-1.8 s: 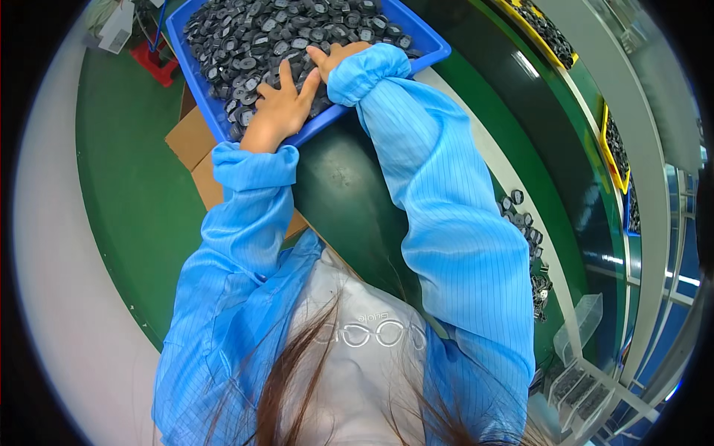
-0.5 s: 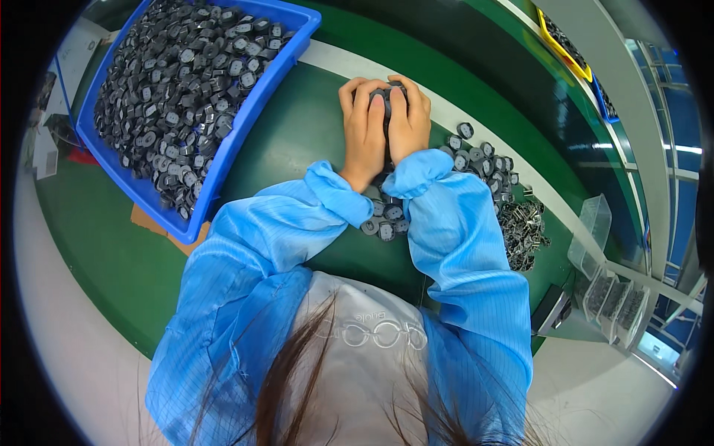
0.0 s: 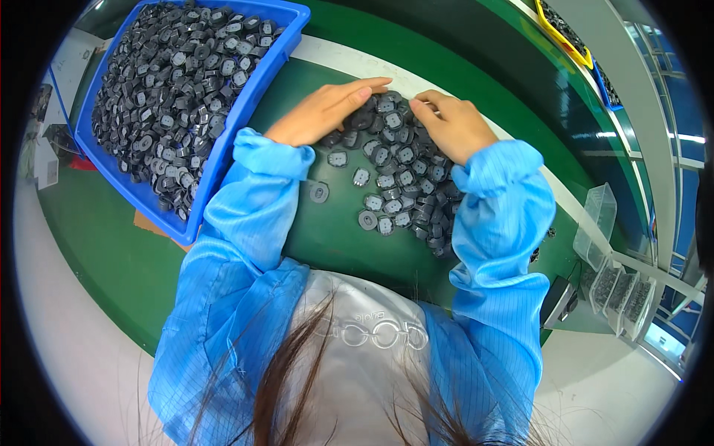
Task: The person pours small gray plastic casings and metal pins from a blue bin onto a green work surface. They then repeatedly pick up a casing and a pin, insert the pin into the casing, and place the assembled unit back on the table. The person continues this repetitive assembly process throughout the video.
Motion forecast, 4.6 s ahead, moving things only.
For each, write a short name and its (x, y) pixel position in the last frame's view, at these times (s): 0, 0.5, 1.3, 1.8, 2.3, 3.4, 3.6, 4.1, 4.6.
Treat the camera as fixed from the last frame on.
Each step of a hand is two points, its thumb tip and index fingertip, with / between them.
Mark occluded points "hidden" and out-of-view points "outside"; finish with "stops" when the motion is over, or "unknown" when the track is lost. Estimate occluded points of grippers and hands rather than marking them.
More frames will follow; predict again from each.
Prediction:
gray plastic casing: hidden hidden hidden hidden hidden (426, 67) (447, 81) (496, 118) (534, 157)
metal pin insert: hidden hidden hidden hidden hidden (538, 181) (534, 179) (543, 169) (544, 159)
left hand: (371, 90)/(384, 84) (399, 80)/(414, 74) (481, 131)/(494, 124) (494, 163)/(504, 152) (493, 163)/(511, 164) (423, 74)/(443, 63) (432, 75)/(436, 66) (436, 60)/(446, 58) (540, 159)/(542, 163)
right hand: (405, 106)/(414, 105) (305, 230)/(293, 215) (520, 187)/(524, 172) (495, 314)/(496, 303) (495, 300)/(493, 293) (545, 182)/(538, 173) (543, 181)/(539, 174) (544, 173)/(543, 172) (550, 167)/(546, 160)

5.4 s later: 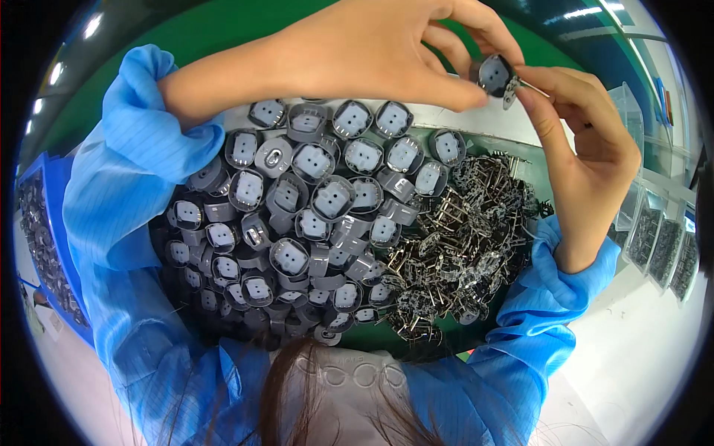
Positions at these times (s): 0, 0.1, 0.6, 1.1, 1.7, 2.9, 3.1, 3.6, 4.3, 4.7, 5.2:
gray plastic casing: (492, 74) (481, 68) (482, 91) (484, 108) (479, 87) hidden hidden hidden hidden (263, 12) (263, 12)
metal pin insert: (512, 90) (505, 84) (504, 111) (503, 113) (495, 100) hidden hidden hidden hidden hidden hidden
gray plastic casing: (447, 146) (447, 146) (447, 146) (447, 146) (447, 146) (434, 107) (433, 103) (479, 121) (476, 116) (496, 105) hidden
metal pin insert: hidden hidden hidden hidden hidden (512, 146) (527, 135) (518, 131) (488, 120) (510, 119) hidden
left hand: (473, 106)/(509, 68) (478, 105)/(520, 71) (484, 117)/(512, 70) (474, 146)/(502, 100) (467, 118)/(494, 99) (441, 145)/(454, 128) (435, 128)/(462, 98) (477, 131)/(482, 93) (487, 156)/(491, 118) (469, 132)/(487, 105) outside
right hand: (517, 93)/(519, 68) (514, 89)/(517, 61) (522, 101)/(543, 56) (524, 104)/(550, 67) (484, 101)/(483, 51) (515, 152)/(506, 131) (519, 152)/(504, 122) (514, 115)/(517, 82) (508, 107)/(518, 99) (498, 116)/(494, 72) (480, 133)/(490, 109)

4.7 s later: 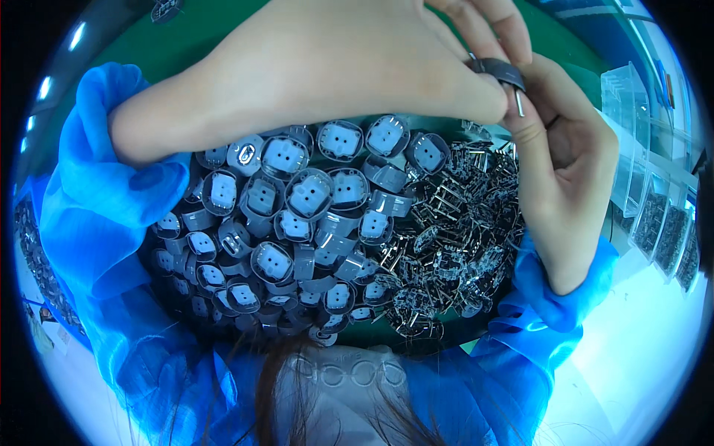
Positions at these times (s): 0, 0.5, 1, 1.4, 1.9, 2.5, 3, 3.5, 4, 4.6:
gray plastic casing: (498, 74) hidden hidden hidden hidden hidden hidden (112, 43) stops
gray plastic casing: (354, 116) (354, 116) (350, 91) (427, 79) (452, 99) (497, 66) hidden hidden hidden hidden
metal pin insert: (474, 129) (470, 113) (451, 104) (449, 94) (464, 104) (513, 87) hidden hidden hidden hidden
gray plastic casing: (426, 153) (426, 153) (426, 153) (426, 153) (426, 153) (426, 153) (426, 153) (425, 153) (465, 110) (497, 94)
metal pin insert: hidden hidden hidden hidden hidden hidden (465, 151) (516, 108) (518, 111) (509, 96)
left hand: (461, 113)/(481, 74) outside (383, 117)/(398, 71) (428, 103)/(436, 66) (464, 132)/(465, 97) (449, 87)/(470, 67) outside (406, 173)/(430, 129) (440, 124)/(441, 81) (492, 139)/(489, 69)
right hand: (495, 87)/(485, 33) (473, 108)/(482, 79) (462, 96)/(467, 78) (465, 87)/(474, 63) (491, 90)/(499, 70) (530, 79)/(505, 33) (485, 148)/(466, 115) (534, 118)/(506, 92) (527, 112)/(528, 82) (526, 88)/(533, 69)

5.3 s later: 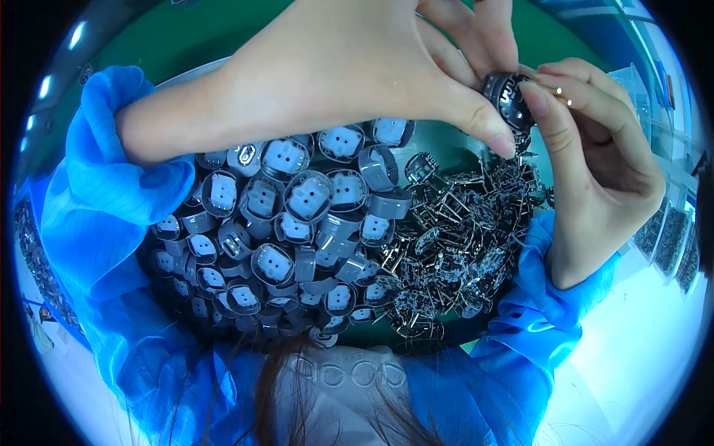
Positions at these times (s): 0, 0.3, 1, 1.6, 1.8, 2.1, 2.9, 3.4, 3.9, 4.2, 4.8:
gray plastic casing: (505, 98) (512, 96) (506, 105) (496, 79) (501, 60) (455, 21) (504, 63) hidden hidden hidden hidden
metal pin insert: (515, 103) (526, 103) (515, 107) (504, 87) (516, 76) (464, 22) (511, 84) hidden hidden hidden hidden
gray plastic casing: (389, 130) (389, 130) (389, 130) (389, 130) (389, 130) (389, 130) (389, 130) (389, 130) (412, 97) (457, 107) (459, 99)
metal pin insert: hidden hidden hidden (470, 116) (470, 116) (470, 116) (470, 116) (480, 108) (474, 136) (483, 117) (471, 111)
left hand: (496, 142)/(498, 84) (503, 147)/(503, 82) (486, 138)/(488, 80) (472, 94)/(490, 60) (464, 83)/(486, 52) (441, 42)/(462, 25) (471, 76)/(489, 65) (356, 9)/outside (391, 156)/(410, 91) (413, 125)/(430, 85) (445, 134)/(456, 89)
right hand: (539, 100)/(546, 79) (549, 102)/(555, 77) (530, 102)/(538, 80) (504, 91)/(509, 28) (515, 90)/(519, 32) (498, 101)/(507, 57) (516, 88)/(519, 59) (480, 93)/(470, 77) (482, 125)/(498, 89) (478, 111)/(491, 84) (484, 105)/(495, 79)

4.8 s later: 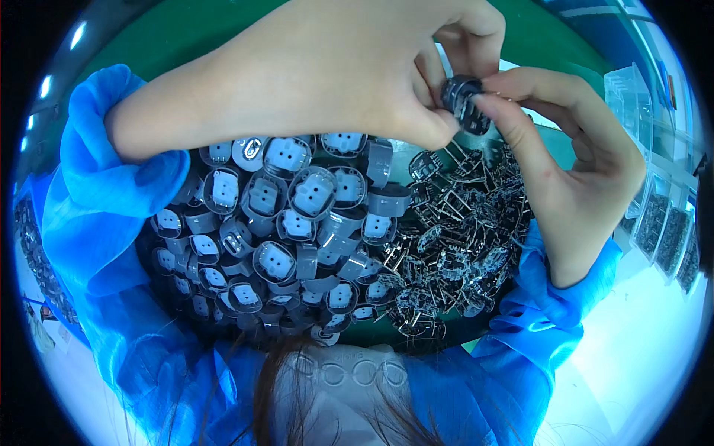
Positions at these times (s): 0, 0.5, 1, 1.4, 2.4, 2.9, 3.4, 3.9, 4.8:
gray plastic casing: (460, 97) (467, 108) (501, 111) (493, 76) (453, 46) (479, 51) (503, 97) (493, 113) hidden
metal pin insert: (472, 109) (478, 117) (504, 115) (502, 95) (465, 50) (487, 54) (520, 108) (527, 133) hidden
metal pin insert: hidden hidden hidden hidden (525, 133) (525, 116) (539, 123) (557, 133) (566, 103)
left hand: (446, 132)/(456, 87) (448, 140)/(476, 104) (442, 119)/(468, 101) (466, 111)/(498, 81) (481, 19)/(459, 32) (469, 90)/(483, 54) (444, 133)/(475, 81) (440, 149)/(476, 96) (353, 2)/outside
right hand: (485, 104)/(495, 77) (502, 104)/(507, 83) (503, 88)/(502, 54) (494, 107)/(473, 50) (523, 140)/(526, 120) (529, 127)/(500, 85) (519, 99)/(474, 69) (496, 125)/(470, 65) (569, 87)/(535, 29)

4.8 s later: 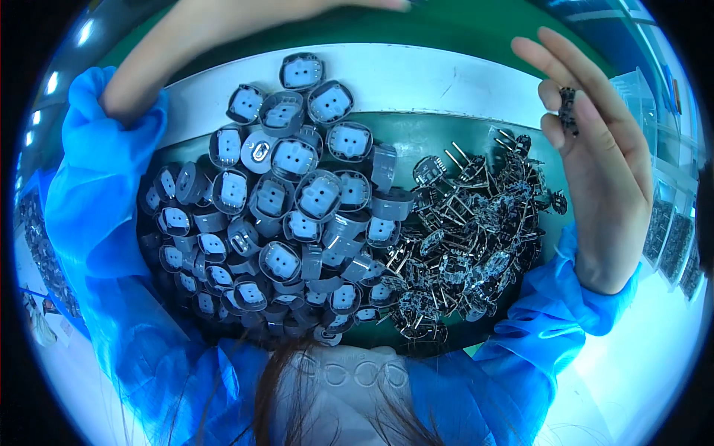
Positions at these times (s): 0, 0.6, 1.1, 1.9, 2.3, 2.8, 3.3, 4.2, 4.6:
gray plastic casing: (301, 71) (313, 67) (423, 116) (448, 131) (445, 126) (445, 101) (471, 49) (451, 117) (452, 122)
metal pin insert: (568, 111) (521, 99) (453, 108) (462, 137) (459, 133) (455, 113) (482, 75) (498, 136) (500, 139)
left hand: (364, 10)/outside (284, 94)/(323, 58) (411, 163)/(424, 95) (425, 168)/(435, 98) (433, 163)/(423, 91) (411, 152)/(449, 96) (419, 44)/outside (415, 171)/(450, 121) (415, 170)/(449, 121)
right hand: (571, 96)/(540, 38) (516, 127)/(508, 113) (469, 148)/(463, 126) (485, 113)/(525, 78) (483, 119)/(518, 100) (469, 105)/(488, 37) (486, 88)/(501, 21) (462, 149)/(415, 70) (464, 154)/(416, 89)

